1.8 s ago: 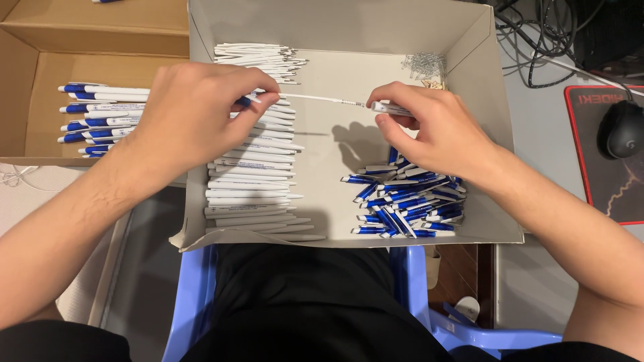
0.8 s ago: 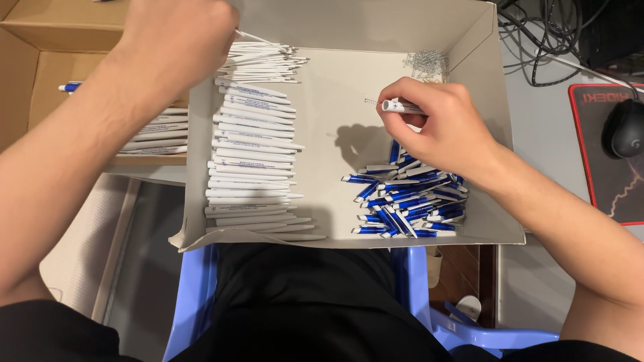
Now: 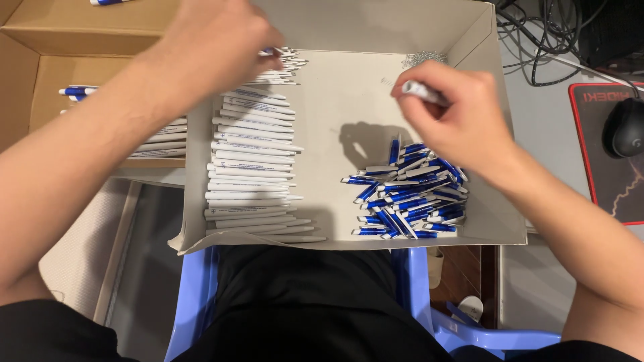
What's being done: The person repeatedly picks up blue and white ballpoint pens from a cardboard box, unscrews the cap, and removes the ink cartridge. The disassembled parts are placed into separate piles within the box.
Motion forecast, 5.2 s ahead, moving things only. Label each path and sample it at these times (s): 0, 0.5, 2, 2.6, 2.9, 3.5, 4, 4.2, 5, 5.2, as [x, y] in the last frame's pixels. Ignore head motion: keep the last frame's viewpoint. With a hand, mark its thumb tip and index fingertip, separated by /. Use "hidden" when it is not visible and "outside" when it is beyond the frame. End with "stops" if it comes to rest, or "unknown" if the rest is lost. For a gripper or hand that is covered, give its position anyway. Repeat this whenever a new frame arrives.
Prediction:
white pen barrel: [427, 95] [481, 113] [427, 53] [363, 116] [339, 125] hidden hidden hidden hidden hidden
blue pen cap with white clip: [268, 52] [399, 79] hidden [340, 213] stops
blue and white ballpoint pen: [80, 92] [80, 92] [80, 92] [80, 92] [80, 92] [80, 92] [80, 92] [103, 93] [88, 81] [136, 18]
left hand: [276, 61]/[261, 55] [394, 97]/[385, 88] [393, 192]/[383, 194] [359, 128]/[349, 101] [308, 133]/[306, 122] [186, 167]/[184, 181] [104, 69]/[99, 71] [104, 102]/[110, 83] [108, 86]/[100, 79] [123, 40]/[137, 35]
right hand: [411, 94]/[396, 99] [461, 111]/[444, 117] [451, 55]/[454, 60] [371, 124]/[366, 111] [349, 140]/[353, 116] [366, 173]/[359, 159] [366, 195]/[344, 180] [365, 192]/[352, 181] [378, 176]/[360, 161] [384, 144]/[376, 134]

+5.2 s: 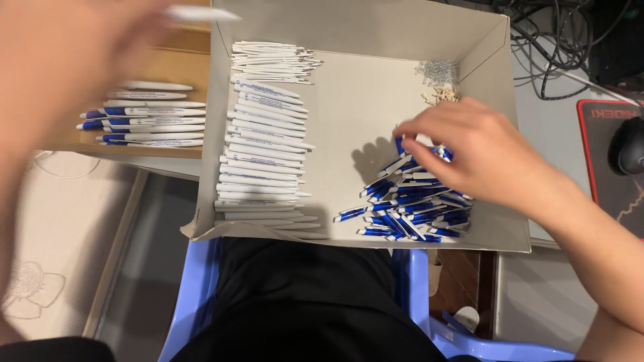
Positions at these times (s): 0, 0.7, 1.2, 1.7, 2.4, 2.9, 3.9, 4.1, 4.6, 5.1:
blue and white ballpoint pen: [181, 13] [375, 149] [373, 155] [371, 156] [374, 153] [372, 157] stops
left hand: [157, 33]/[170, 29] [334, 151]/[339, 138] [337, 168]/[339, 151] [341, 161]/[321, 155] [337, 157]/[342, 148] [336, 158]/[322, 161] [336, 163]/[316, 164] stops
right hand: [406, 148]/[398, 138] [397, 154]/[389, 161] [396, 158]/[392, 165] [402, 155]/[403, 173] [397, 159]/[398, 169] [394, 159]/[391, 163] [392, 164]/[382, 161] [390, 169]/[390, 159] stops

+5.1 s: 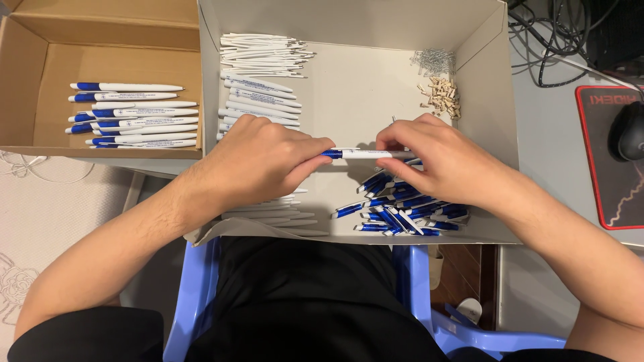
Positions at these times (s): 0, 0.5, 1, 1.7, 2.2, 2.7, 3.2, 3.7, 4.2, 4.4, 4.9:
blue and white ballpoint pen: [362, 154] [362, 154] [363, 156] [365, 154] [364, 155] [367, 150] [383, 134] [407, 134] [417, 166] [414, 180] [427, 164]
blue pen cap with white clip: hidden hidden hidden hidden hidden hidden [333, 135] [338, 151] [356, 150] [360, 153] [344, 161]
left hand: [324, 159]/[306, 161] [325, 159]/[307, 162] [326, 161]/[307, 163] [327, 161]/[306, 169] [329, 171]/[330, 151] [322, 148]/[315, 157] [317, 142]/[318, 138] [326, 155]/[330, 140] [346, 154]/[362, 135] [349, 155]/[362, 148] [332, 161]/[347, 150]
right hand: [381, 164]/[381, 155] [380, 166]/[379, 157] [381, 166]/[380, 154] [383, 161]/[384, 155] [381, 162]/[364, 153] [384, 152]/[372, 148] [396, 143]/[385, 133] [393, 130]/[408, 153] [393, 142]/[349, 151] [376, 149]/[357, 181] [401, 145]/[377, 164]

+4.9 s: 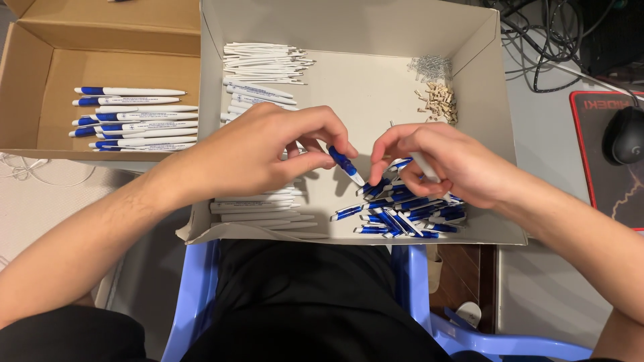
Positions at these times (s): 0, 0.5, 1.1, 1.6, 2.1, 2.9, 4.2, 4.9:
blue and white ballpoint pen: [425, 167] [474, 123] [521, 82] [409, 107] [380, 138] [401, 137] [466, 69] [517, 17]
blue pen cap with white clip: [344, 164] [345, 167] [374, 183] hidden hidden hidden hidden hidden
thin white ink cartridge: hidden hidden hidden hidden [366, 139] [349, 142] hidden hidden
left hand: [332, 163]/[346, 153] [332, 171]/[337, 165] [358, 183]/[354, 181] [379, 161]/[378, 165] [367, 140]/[364, 127] [314, 147]/[319, 141] [216, 44]/[233, 59] [213, 50]/[230, 71]
right hand: [399, 148]/[376, 167] [452, 90]/[438, 103] [436, 99]/[459, 120] [402, 112]/[411, 109] [375, 145]/[387, 135] [391, 144]/[397, 137] [454, 66]/[450, 71] [484, 59]/[471, 71]

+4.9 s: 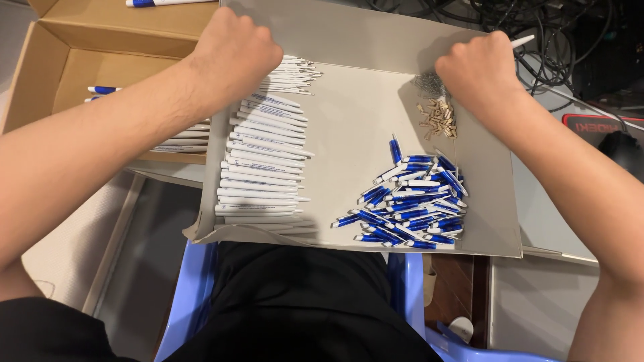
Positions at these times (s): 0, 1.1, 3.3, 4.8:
blue and white ballpoint pen: [515, 43] [301, 150] hidden hidden
blue and white ballpoint pen: [105, 89] [105, 89] hidden [363, 166]
left hand: [228, 58]/[243, 79] [270, 144]/[244, 147] outside [334, 172]/[335, 163]
right hand: [484, 80]/[471, 90] [354, 148]/[357, 125] [397, 113]/[389, 98] [386, 162]/[390, 174]

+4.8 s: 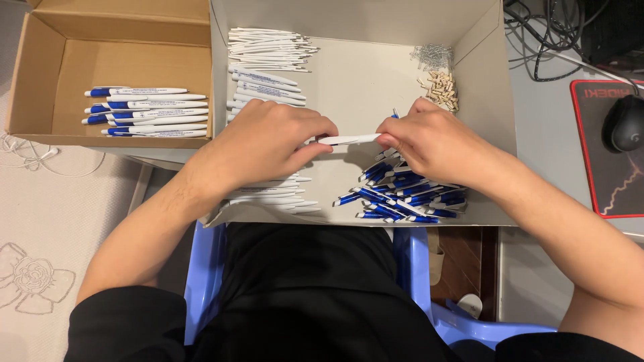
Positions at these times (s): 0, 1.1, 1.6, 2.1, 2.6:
right hand: [382, 138]/[387, 150] [377, 135]/[374, 132] stops

